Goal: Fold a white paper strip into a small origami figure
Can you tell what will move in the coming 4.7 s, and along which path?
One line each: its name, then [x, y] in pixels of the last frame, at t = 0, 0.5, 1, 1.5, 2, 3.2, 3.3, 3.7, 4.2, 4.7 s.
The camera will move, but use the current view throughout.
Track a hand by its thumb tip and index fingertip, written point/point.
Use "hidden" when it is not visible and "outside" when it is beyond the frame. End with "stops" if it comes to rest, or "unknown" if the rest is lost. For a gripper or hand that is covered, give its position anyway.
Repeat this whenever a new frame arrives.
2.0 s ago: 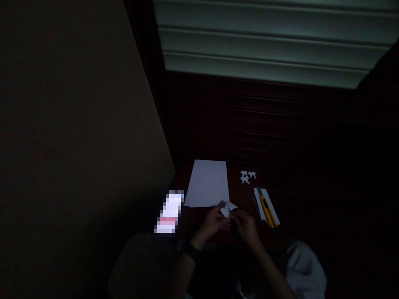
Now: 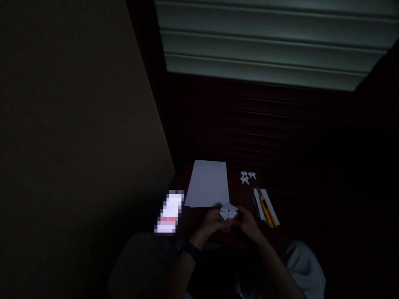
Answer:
left hand: [231, 226]/[232, 218] [232, 224]/[233, 215] [228, 215]/[230, 215] stops
right hand: [232, 219]/[231, 211] [232, 217]/[231, 212] [232, 218]/[232, 212] [233, 217]/[234, 213] [234, 215]/[232, 211] [232, 216]/[230, 215] [232, 216]/[230, 215] [232, 217]/[230, 216] [232, 217]/[233, 216] [231, 223]/[235, 220]

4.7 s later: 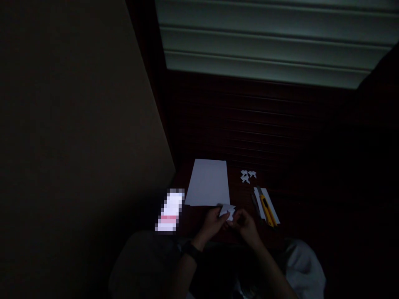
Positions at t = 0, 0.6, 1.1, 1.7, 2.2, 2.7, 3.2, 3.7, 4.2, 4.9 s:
partly folded white origami paper: [228, 212] [229, 212] [228, 214] [228, 213] [229, 214] [230, 216] [231, 220] [232, 213] stops
left hand: [229, 213]/[230, 213] [229, 215]/[231, 215] [229, 215]/[231, 215] [232, 224]/[232, 214] [233, 228]/[232, 213] [233, 230]/[233, 215] [234, 236]/[234, 214] [232, 226]/[229, 211] stops
right hand: [231, 221]/[236, 219] [231, 220]/[237, 221] [233, 217]/[235, 210] [233, 215]/[232, 212] [232, 220]/[232, 210] [232, 222]/[230, 211] [233, 225]/[231, 210] [232, 218]/[233, 205] stops

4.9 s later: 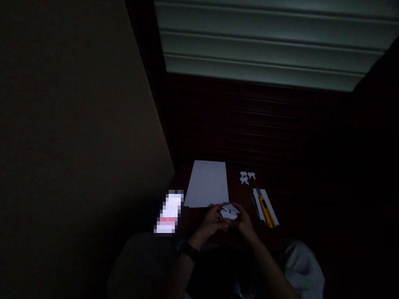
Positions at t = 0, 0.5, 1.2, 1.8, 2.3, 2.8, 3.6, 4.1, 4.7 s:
left hand: [229, 225]/[226, 211] [226, 214]/[227, 212] [225, 213]/[225, 210] [224, 212]/[224, 212] [225, 213]/[225, 212] [226, 213]/[226, 210] [228, 221]/[227, 211] [228, 227]/[226, 211] [230, 229]/[228, 213]
right hand: [229, 218]/[231, 205] [231, 212]/[232, 205] [233, 216]/[230, 217] [233, 215]/[230, 218] [232, 214]/[230, 218] [233, 215]/[230, 217] [232, 217]/[230, 217] [229, 217]/[228, 215] [231, 219]/[232, 216]

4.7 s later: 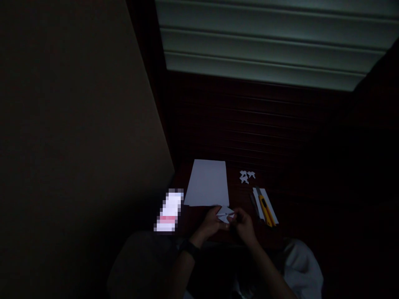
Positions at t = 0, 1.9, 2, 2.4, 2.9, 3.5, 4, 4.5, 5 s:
partly folded white origami paper: [226, 214] [229, 219] [230, 218] [229, 213] [231, 217] [229, 214] [228, 213] [229, 218] [227, 224]
left hand: [230, 228]/[229, 212] [230, 234]/[232, 210] [231, 234]/[232, 211] [231, 227]/[229, 207] [232, 232]/[230, 213] [230, 228]/[227, 208] [230, 226]/[227, 207] [229, 215]/[232, 213] [227, 213]/[228, 220]
right hand: [231, 218]/[232, 215] [228, 222]/[228, 208] [229, 221]/[229, 208] [229, 220]/[229, 208] [229, 220]/[230, 208] [231, 221]/[232, 207] [240, 213]/[234, 206] [234, 216]/[234, 209] [235, 219]/[231, 215]

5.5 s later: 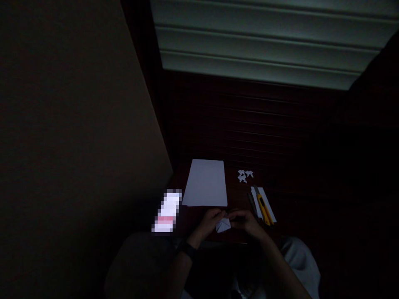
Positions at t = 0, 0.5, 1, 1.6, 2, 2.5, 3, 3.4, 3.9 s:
left hand: [225, 212]/[224, 220] [224, 211]/[224, 219] [225, 212]/[224, 221] [226, 214]/[226, 221] [227, 217]/[227, 218] [225, 214]/[227, 208] [226, 218]/[229, 211] stops
right hand: [233, 225]/[228, 218] [233, 225]/[228, 218] [229, 221]/[227, 220] [231, 226]/[231, 224] [229, 216]/[230, 216] stops

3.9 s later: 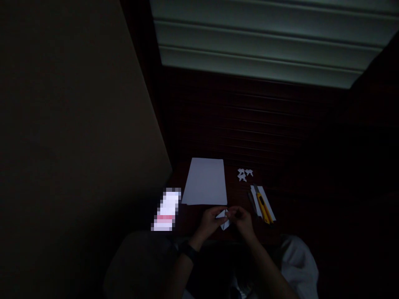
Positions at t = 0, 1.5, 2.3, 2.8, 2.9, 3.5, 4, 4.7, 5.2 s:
partly folded white origami paper: [224, 220] [227, 227] [227, 229] [230, 230] [230, 231] [229, 231] [229, 233] [229, 235] [226, 216]
left hand: [228, 219]/[229, 209] [225, 214]/[226, 218] [226, 214]/[226, 220] [228, 216]/[227, 221] [228, 217]/[228, 222] [227, 217]/[227, 222] [229, 217]/[227, 223] [229, 221]/[227, 226] [221, 208]/[223, 210]
right hand: [229, 213]/[230, 210] [227, 222]/[229, 214] [228, 223]/[230, 216] [231, 221]/[232, 216] [232, 221]/[232, 215] [229, 227]/[228, 213] [229, 226]/[227, 215] [232, 226]/[226, 218] [229, 222]/[229, 206]

